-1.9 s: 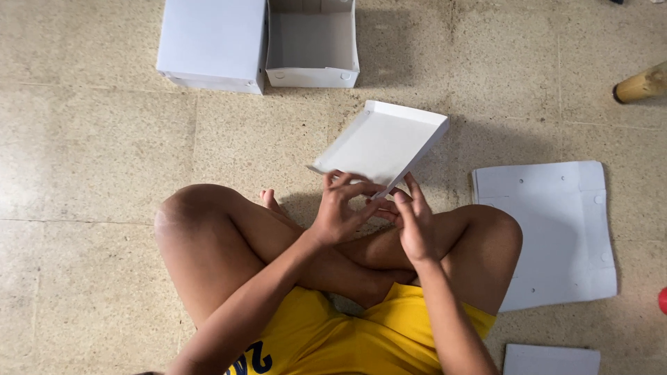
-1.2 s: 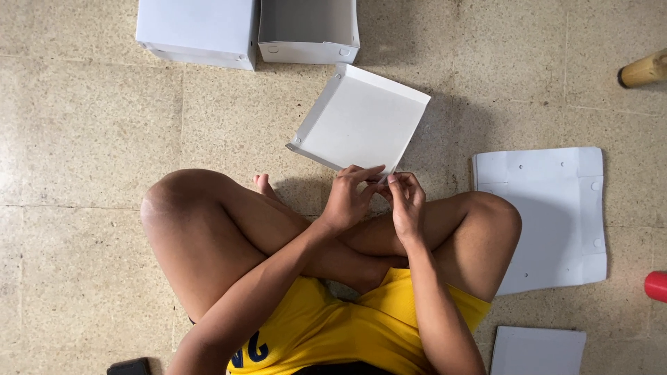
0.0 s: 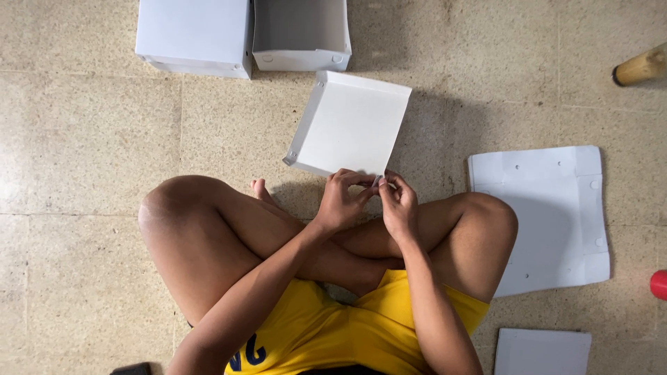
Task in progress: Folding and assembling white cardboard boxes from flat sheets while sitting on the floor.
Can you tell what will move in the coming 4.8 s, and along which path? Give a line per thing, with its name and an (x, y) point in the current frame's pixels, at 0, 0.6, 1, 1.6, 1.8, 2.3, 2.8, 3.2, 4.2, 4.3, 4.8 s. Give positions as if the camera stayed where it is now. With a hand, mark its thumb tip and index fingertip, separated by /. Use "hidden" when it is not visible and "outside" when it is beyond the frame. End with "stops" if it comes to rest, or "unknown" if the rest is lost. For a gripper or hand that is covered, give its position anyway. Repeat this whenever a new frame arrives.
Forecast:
shallow white cardboard box lid: (350, 125) (347, 124) (339, 121) (339, 123) (341, 124) (365, 127) (348, 127) (359, 122) (359, 123) (357, 122) (359, 129)
left hand: (376, 185)/(376, 177) (371, 179)/(375, 178) (369, 179)/(371, 177) (366, 177)/(367, 177) (363, 182)/(365, 183) (369, 184)/(366, 184) (326, 186)/(323, 177) (321, 161)/(317, 154) (322, 169)/(317, 160) (319, 171)/(317, 163) (323, 159)/(310, 152)
right hand: (384, 182)/(378, 183) (381, 182)/(379, 182) (377, 182)/(376, 181) (369, 189)/(380, 170) (366, 192)/(373, 164) (365, 192)/(372, 178) (392, 190)/(416, 161) (394, 170)/(406, 150) (392, 170)/(399, 154) (389, 170)/(395, 155) (389, 161)/(398, 160)

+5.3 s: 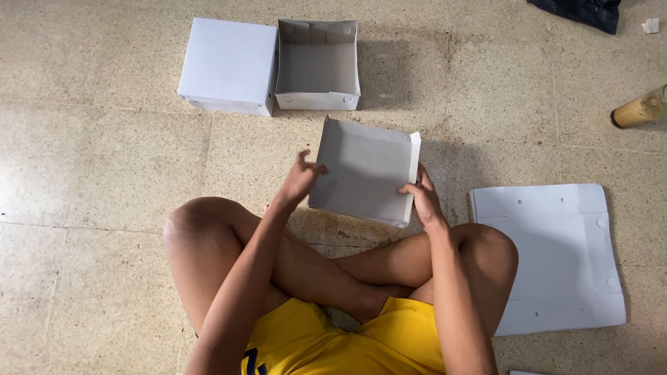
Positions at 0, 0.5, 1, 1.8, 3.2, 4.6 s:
shallow white cardboard box lid: (366, 172) (363, 200) (364, 196) (370, 201) (371, 207) (376, 202)
left hand: (331, 170)/(315, 153) (323, 149)/(330, 154) (323, 149)/(323, 143) (328, 152)/(328, 149) (331, 137)/(333, 166) (317, 151)/(330, 161)
right hand: (403, 190)/(413, 159) (412, 168)/(408, 185) (413, 167)/(413, 155) (419, 158)/(416, 153) (422, 156)/(417, 178) (427, 157)/(409, 168)

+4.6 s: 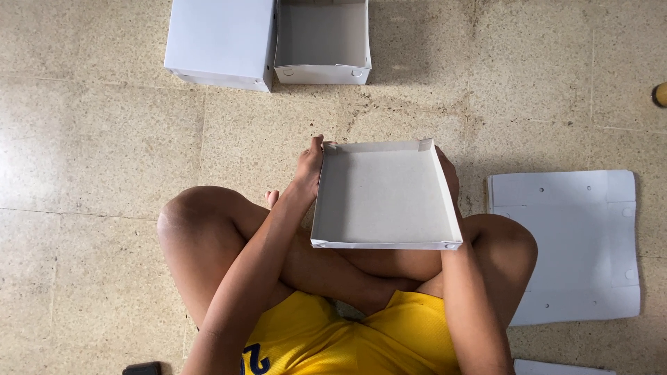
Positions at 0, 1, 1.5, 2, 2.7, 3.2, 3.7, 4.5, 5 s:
shallow white cardboard box lid: (384, 195) (385, 180) (386, 184) (383, 186) (375, 140) (350, 159) (354, 152) (353, 145) (352, 143)
left hand: (319, 135)/(332, 147) (322, 125)/(333, 138) (331, 125)/(336, 142) (330, 129)/(341, 138) (288, 120)/(295, 105) (371, 210)/(379, 193) (389, 211)/(388, 194) (387, 197)/(386, 190) (387, 190)/(387, 187)
right hand: (444, 146)/(422, 158) (441, 146)/(424, 150) (441, 147)/(426, 149) (439, 149)/(427, 147) (433, 149)/(436, 137) (397, 193)/(398, 189) (401, 187)/(402, 190) (398, 188)/(394, 191) (400, 186)/(393, 191)

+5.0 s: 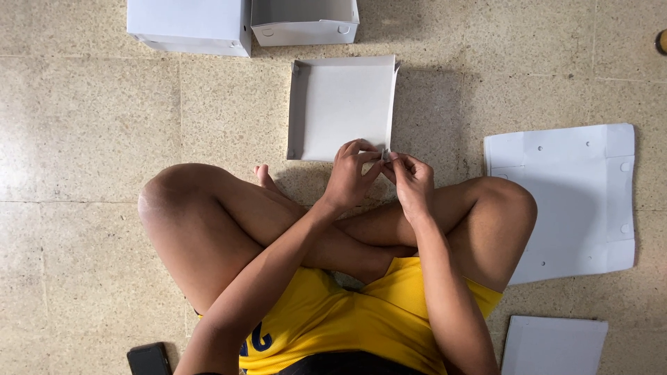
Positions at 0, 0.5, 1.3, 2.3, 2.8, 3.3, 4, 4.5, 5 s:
shallow white cardboard box lid: (342, 109) (342, 111) (343, 111) (341, 107) (331, 106) (336, 110) (337, 109) (348, 107) (390, 108)
left hand: (380, 158)/(380, 155) (379, 160)/(378, 157) (383, 162)/(381, 160) (377, 159)/(381, 158) (377, 158)/(378, 153) (372, 158)/(374, 158) (384, 163)/(375, 164) (380, 164)/(377, 167) (344, 144)/(341, 144)
right hand: (394, 154)/(386, 159) (388, 160)/(384, 164) (390, 159)/(383, 162) (389, 162)/(387, 161) (382, 169)/(380, 155) (375, 171)/(390, 145) (379, 169)/(388, 159) (377, 168)/(396, 134) (425, 146)/(450, 114)

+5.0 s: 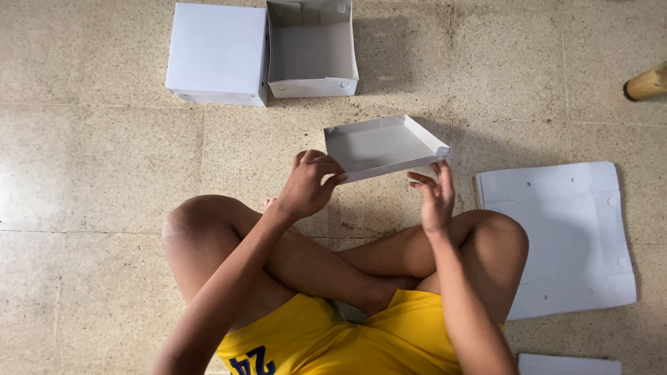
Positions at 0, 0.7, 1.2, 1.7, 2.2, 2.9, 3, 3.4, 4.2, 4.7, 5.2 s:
shallow white cardboard box lid: (384, 148) (362, 133) (369, 133) (368, 136) (370, 136) (370, 133) (368, 135) (367, 135) (377, 132) (381, 135) (363, 128)
left hand: (344, 180)/(342, 180) (321, 161)/(311, 142) (335, 164)/(318, 150) (328, 166)/(321, 151) (337, 164)/(321, 148) (338, 167)/(320, 147) (338, 168)/(320, 148) (335, 171)/(320, 149) (342, 176)/(331, 162) (351, 191)/(340, 181) (372, 190)/(370, 169)
right hand: (418, 179)/(438, 151) (408, 165)/(414, 149) (407, 168)/(421, 146) (408, 169)/(413, 152) (411, 168)/(422, 149) (408, 168)/(427, 147) (408, 168)/(420, 148) (403, 169)/(415, 150) (414, 162)/(431, 142) (414, 163)/(436, 141) (389, 172)/(415, 148)

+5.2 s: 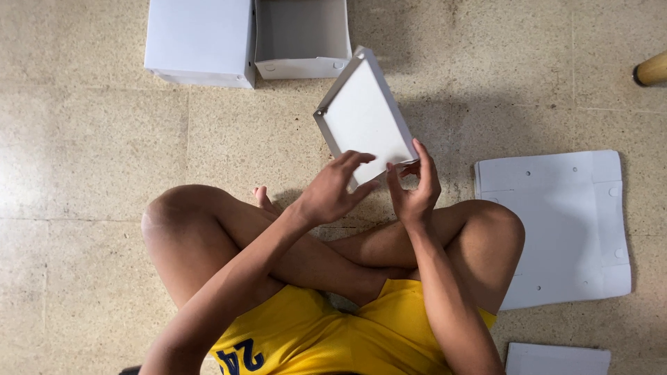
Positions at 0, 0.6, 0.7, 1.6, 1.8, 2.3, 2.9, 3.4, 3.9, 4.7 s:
shallow white cardboard box lid: (366, 118) (339, 115) (338, 114) (329, 123) (331, 124) (332, 124) (333, 124) (341, 125) (333, 146) (341, 144)
left hand: (373, 183)/(372, 161) (372, 166)/(376, 161) (371, 164)/(373, 158) (372, 168)/(376, 168) (369, 168)/(376, 166) (370, 166)/(376, 167) (372, 164)/(374, 165) (375, 171)/(374, 174) (380, 187)/(380, 185) (372, 192)/(372, 188)
right hand: (391, 165)/(419, 142) (380, 172)/(402, 147) (382, 169)/(395, 156) (380, 162)/(384, 157) (381, 164)/(386, 159) (381, 167)/(384, 163) (379, 174)/(376, 166) (382, 180)/(391, 158) (381, 194)/(399, 160) (379, 204)/(386, 171)

